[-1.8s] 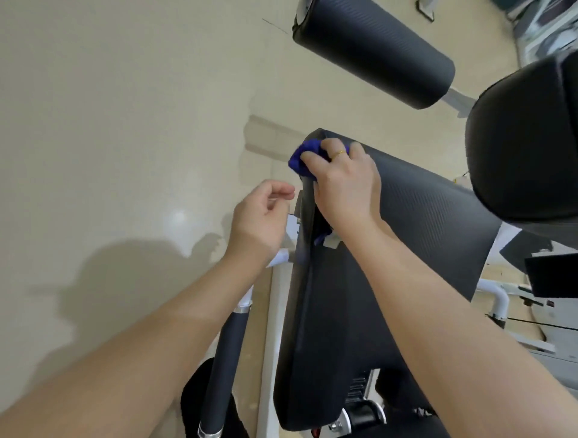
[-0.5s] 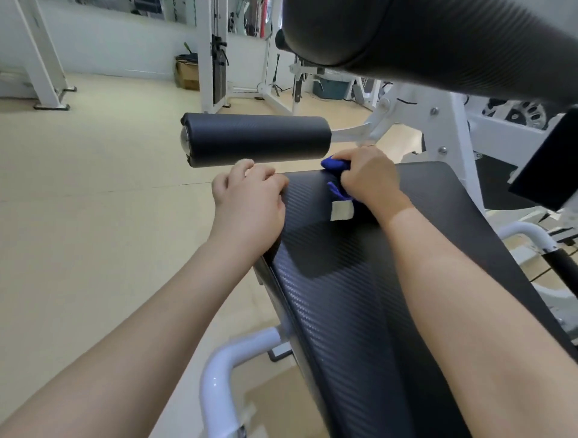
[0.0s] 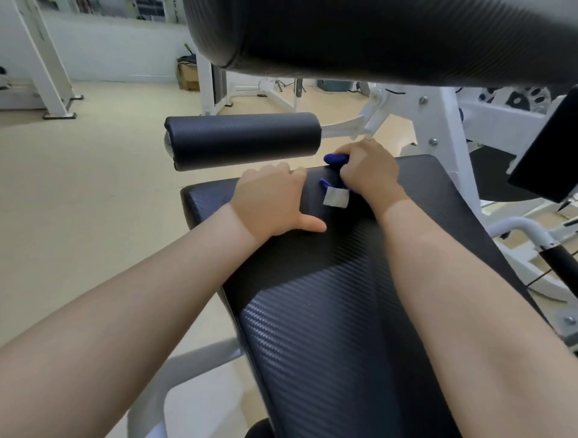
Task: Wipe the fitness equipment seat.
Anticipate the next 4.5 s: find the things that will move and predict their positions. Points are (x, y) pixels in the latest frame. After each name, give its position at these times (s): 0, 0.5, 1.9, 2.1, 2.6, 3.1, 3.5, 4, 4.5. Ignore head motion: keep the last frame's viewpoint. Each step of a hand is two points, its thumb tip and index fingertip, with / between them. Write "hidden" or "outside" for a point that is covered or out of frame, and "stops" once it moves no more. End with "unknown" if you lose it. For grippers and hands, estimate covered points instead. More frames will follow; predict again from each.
blue towel: (337, 162) (368, 162) (459, 194) (462, 199) (480, 217) (508, 260) (534, 313) (537, 328) (562, 352)
left hand: (328, 219)/(304, 171) (338, 225)/(318, 174) (413, 212)/(406, 170) (414, 213)/(402, 175) (414, 204)/(421, 173) (448, 287)/(433, 226) (442, 272)/(438, 222) (489, 280)/(488, 225) (473, 284)/(469, 232)
right hand: (347, 160)/(332, 150) (380, 165)/(360, 151) (457, 193)/(450, 190) (467, 190)/(451, 185) (491, 220)/(468, 206) (517, 260)/(487, 245) (532, 288)/(505, 277) (528, 296)/(507, 290) (544, 318)/(543, 319)

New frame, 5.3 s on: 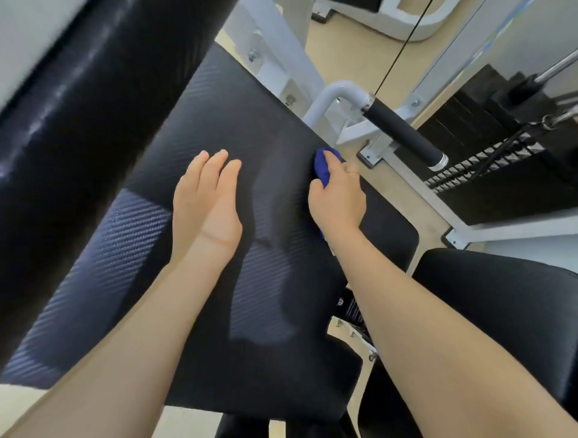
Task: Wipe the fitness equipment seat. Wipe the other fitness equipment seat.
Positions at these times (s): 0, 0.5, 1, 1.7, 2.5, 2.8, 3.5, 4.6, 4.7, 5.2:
blue towel: (324, 166) (216, 290) (257, 435) outside outside outside outside outside outside outside
left hand: (212, 198)/(223, 158) (161, 265)/(161, 221) (208, 394)/(234, 355) outside unknown
right hand: (319, 179)/(327, 149) (217, 299)/(193, 286) (258, 405)/(219, 387) outside outside outside outside outside outside outside

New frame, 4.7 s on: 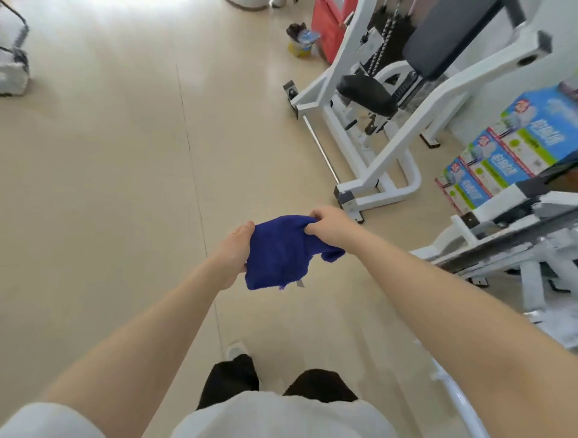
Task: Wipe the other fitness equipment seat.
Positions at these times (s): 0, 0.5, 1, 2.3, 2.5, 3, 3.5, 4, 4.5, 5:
blue towel: (283, 249) (287, 106) (306, 39) (364, 76) (362, 76) (371, 78) (379, 84) (383, 87) (384, 90) (383, 96)
left hand: (250, 222)/(261, 236) (279, 84)/(288, 88) (309, 27)/(307, 38) (360, 69)/(360, 71) (361, 69)/(363, 74) (364, 66)/(366, 73) (362, 76)/(362, 78) (365, 74)/(369, 72) (373, 85)/(372, 75) (370, 89)/(373, 77)
right hand: (315, 228)/(313, 230) (289, 90)/(287, 94) (315, 33)/(304, 29) (359, 76)/(363, 73) (361, 79)/(359, 72) (371, 81)/(370, 75) (379, 85)/(379, 81) (383, 88)/(383, 85) (383, 92)/(384, 88) (381, 100)/(383, 93)

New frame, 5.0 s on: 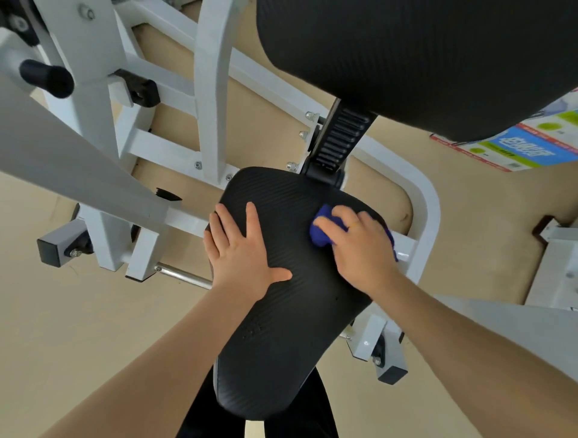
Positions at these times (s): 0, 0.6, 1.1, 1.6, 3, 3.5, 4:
blue towel: (327, 228) (343, 268) (326, 305) (290, 306) (226, 304) (227, 336) (252, 344)
left hand: (293, 267)/(246, 198) (289, 267)/(265, 206) (290, 266)/(270, 207) (255, 250)/(257, 215) (171, 230)/(200, 224) (189, 268)/(211, 263) (212, 295)/(226, 269)
right hand: (336, 250)/(321, 223) (353, 288)/(334, 266) (335, 323)/(317, 301) (293, 323)/(279, 298) (233, 318)/(212, 303) (238, 344)/(214, 331) (261, 344)/(238, 322)

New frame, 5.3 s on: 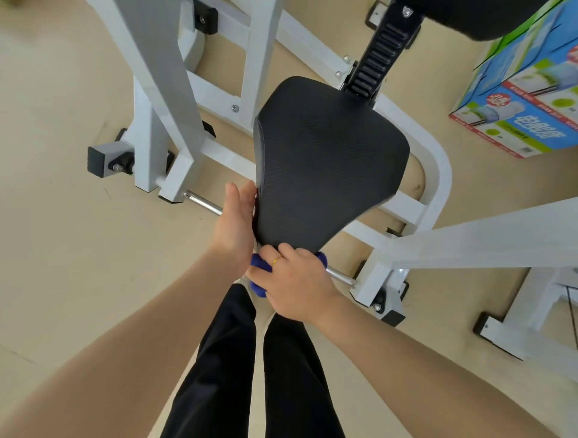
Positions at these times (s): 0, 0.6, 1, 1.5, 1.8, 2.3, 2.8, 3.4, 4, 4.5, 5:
blue towel: (265, 271) (305, 269) (324, 248) (370, 224) (401, 189) (399, 123) (353, 95) (305, 75) (259, 90) (276, 102) (259, 159)
left hand: (239, 183)/(268, 183) (291, 192)/(282, 170) (309, 186)/(306, 162) (317, 159)/(324, 145) (318, 151)/(326, 141) (330, 127)/(340, 117) (287, 112)/(292, 95) (264, 101)/(269, 84) (213, 97)/(225, 96) (200, 122)/(206, 118) (188, 143)/(189, 137)
right hand: (269, 288)/(255, 274) (329, 250)/(325, 240) (350, 233)/(350, 228) (382, 221)/(385, 202) (407, 188)/(404, 167) (408, 136)/(395, 121) (362, 94)/(353, 74) (309, 67)/(307, 64) (257, 80)/(252, 83) (238, 135)/(244, 142) (232, 207)/(238, 206)

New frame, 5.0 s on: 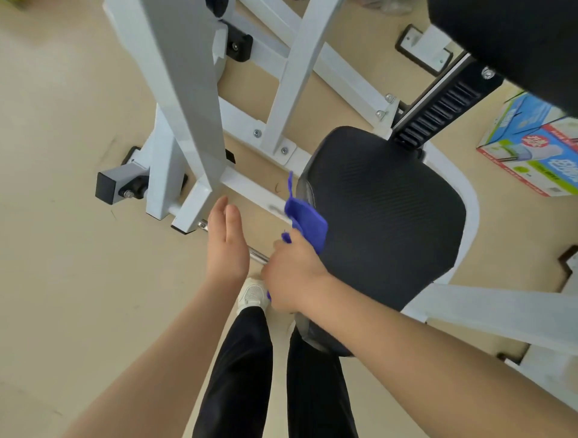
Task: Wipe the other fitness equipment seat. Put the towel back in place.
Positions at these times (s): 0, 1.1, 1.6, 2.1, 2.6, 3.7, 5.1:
blue towel: (305, 224) (317, 213) (342, 209) (339, 370) outside hidden hidden
left hand: (228, 206)/(225, 193) (258, 227)/(274, 212) (307, 233)/(318, 217) (330, 315)/(316, 276) (399, 417)/(381, 354) unknown
right hand: (273, 278)/(281, 280) (325, 207)/(310, 184) (346, 202)/(350, 183) (340, 387)/(331, 367) (488, 421)/(471, 374) unknown

